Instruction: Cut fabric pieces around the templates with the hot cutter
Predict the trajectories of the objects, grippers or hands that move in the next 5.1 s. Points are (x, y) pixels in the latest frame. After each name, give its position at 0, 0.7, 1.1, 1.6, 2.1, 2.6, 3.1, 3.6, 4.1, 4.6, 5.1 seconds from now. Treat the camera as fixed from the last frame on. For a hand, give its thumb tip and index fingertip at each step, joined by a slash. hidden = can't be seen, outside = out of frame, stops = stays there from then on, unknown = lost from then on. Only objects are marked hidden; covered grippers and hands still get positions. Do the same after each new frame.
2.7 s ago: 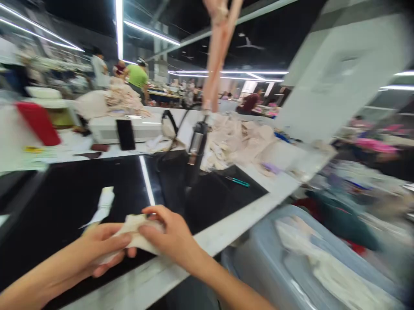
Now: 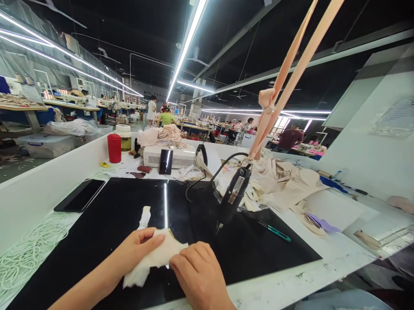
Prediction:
cream fabric piece: (157, 255) (162, 263) (159, 263) (162, 262) (162, 257) (168, 255) (174, 256) (170, 271) (172, 276) (185, 285) (252, 247)
tan cardboard template: (171, 232) (172, 233) (173, 234) (173, 233) (174, 235) (177, 237) (184, 240) (177, 244) (178, 248) (167, 256) (169, 263)
left hand: (169, 234)/(164, 246) (171, 245)/(156, 257) (171, 240)/(152, 256) (169, 241)/(154, 259) (170, 243)/(155, 260) (169, 245)/(153, 263) (168, 242)/(154, 261) (173, 249)/(160, 268) (178, 251)/(168, 271) (173, 242)/(169, 254) (174, 244)/(168, 262)
right hand: (176, 257)/(173, 265) (167, 258)/(159, 255) (174, 257)/(169, 252) (172, 255)/(172, 246) (171, 253)/(174, 245) (171, 253)/(175, 256) (170, 263)/(173, 257) (173, 260)/(176, 267) (175, 265)/(177, 277) (187, 269)/(192, 284) (254, 235)/(258, 249)

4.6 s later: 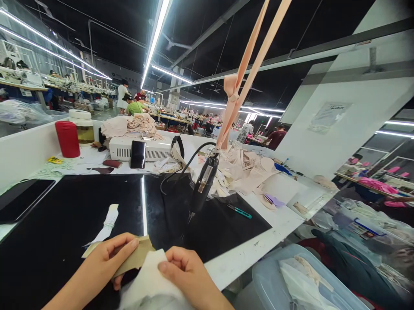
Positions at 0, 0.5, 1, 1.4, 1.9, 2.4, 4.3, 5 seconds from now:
cream fabric piece: (150, 282) (220, 230) (220, 213) (219, 220) (214, 222) (214, 222) hidden hidden
tan cardboard template: (137, 254) (139, 261) (141, 263) (141, 265) (141, 264) (125, 240) (89, 226) (93, 222)
left hand: (143, 239)/(140, 251) (144, 241)/(139, 260) (147, 243)/(142, 263) (148, 245)/(143, 263) (147, 243)/(138, 263) (124, 222)/(119, 245) (81, 198)/(73, 226) (84, 196)/(81, 223)
right hand: (156, 263)/(163, 275) (222, 218)/(226, 230) (217, 208)/(217, 209) (219, 216)/(222, 220) (155, 253)/(155, 251) (123, 216)/(130, 229) (91, 202)/(101, 214) (95, 201)/(108, 216)

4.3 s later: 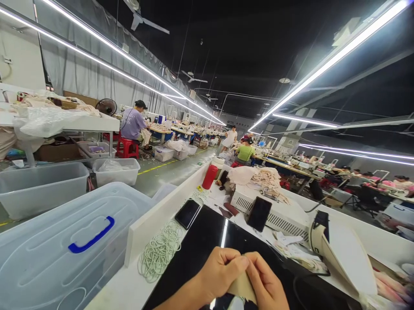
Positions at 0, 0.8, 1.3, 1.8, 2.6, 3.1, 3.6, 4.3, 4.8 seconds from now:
tan cardboard template: (242, 287) (242, 283) (239, 282) (239, 279) (237, 279) (237, 279) (238, 283) (239, 267) (233, 250)
left hand: (249, 258)/(230, 273) (247, 254)/(228, 270) (245, 254)/(228, 269) (243, 252)/(227, 267) (240, 254)/(228, 267) (238, 252)/(227, 266) (241, 254)/(228, 265) (236, 247)/(224, 261) (227, 246)/(219, 249)
right hand: (244, 259)/(242, 274) (247, 261)/(247, 282) unknown

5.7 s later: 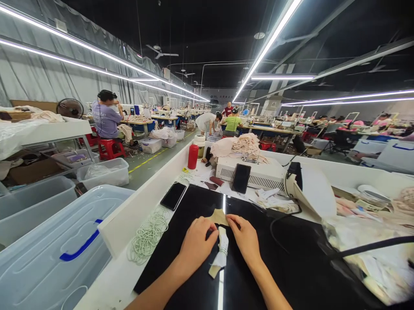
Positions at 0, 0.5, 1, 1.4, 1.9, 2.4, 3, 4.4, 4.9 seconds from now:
paper-wrapped bundle of cut fabric: (221, 253) (225, 247) (210, 228) (216, 217) (207, 222) (212, 218) (210, 216) (219, 225) (216, 231)
left hand: (215, 232)/(216, 233) (222, 257)/(220, 248) (213, 231)/(215, 226) (213, 215)/(216, 218) (217, 220)/(217, 227) (219, 228)/(212, 228) (216, 228)/(204, 229) (221, 228)/(219, 226) (219, 229)/(205, 241)
right hand: (226, 218)/(226, 217) (224, 220)/(225, 218) (217, 227)/(213, 220) (220, 218)/(212, 222) (221, 223)/(215, 220) (215, 225)/(211, 220) (206, 223)/(208, 221) (227, 215)/(227, 224) (226, 217)/(224, 222)

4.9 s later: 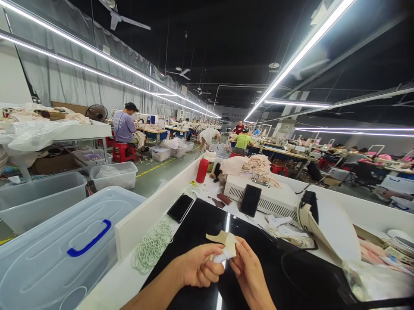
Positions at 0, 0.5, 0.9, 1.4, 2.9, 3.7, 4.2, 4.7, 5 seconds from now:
paper-wrapped bundle of cut fabric: (224, 251) (219, 250) (218, 252) (215, 236) (215, 241) (225, 248) (221, 248) (217, 249) (215, 247)
pale green rubber band: hidden hidden hidden (221, 252) (221, 252) (247, 236) (186, 214) outside outside
left hand: (226, 250)/(211, 261) (224, 247)/(225, 252) (221, 247)/(220, 256) (213, 229)/(213, 242) (213, 230)/(214, 242) (224, 242)/(222, 251) unknown
right hand: (235, 239)/(231, 244) (231, 242)/(228, 247) (232, 242)/(229, 251) (225, 244)/(222, 252) (225, 246)/(221, 253) (245, 242)/(245, 241) (184, 219)/(185, 214) outside outside

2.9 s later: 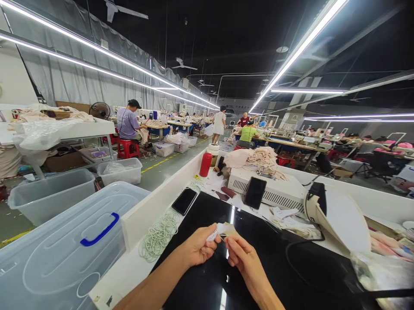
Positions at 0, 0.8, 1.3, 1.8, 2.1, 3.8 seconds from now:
paper-wrapped bundle of cut fabric: (219, 232) (229, 238) (225, 239) (220, 239) (219, 238) (238, 251)
pale green rubber band: (225, 242) (251, 228) (190, 207) outside outside hidden
left hand: (217, 222)/(218, 233) (228, 233)/(225, 241) unknown
right hand: (229, 236)/(225, 243) (249, 232)/(249, 232) (188, 211)/(188, 207) outside outside outside

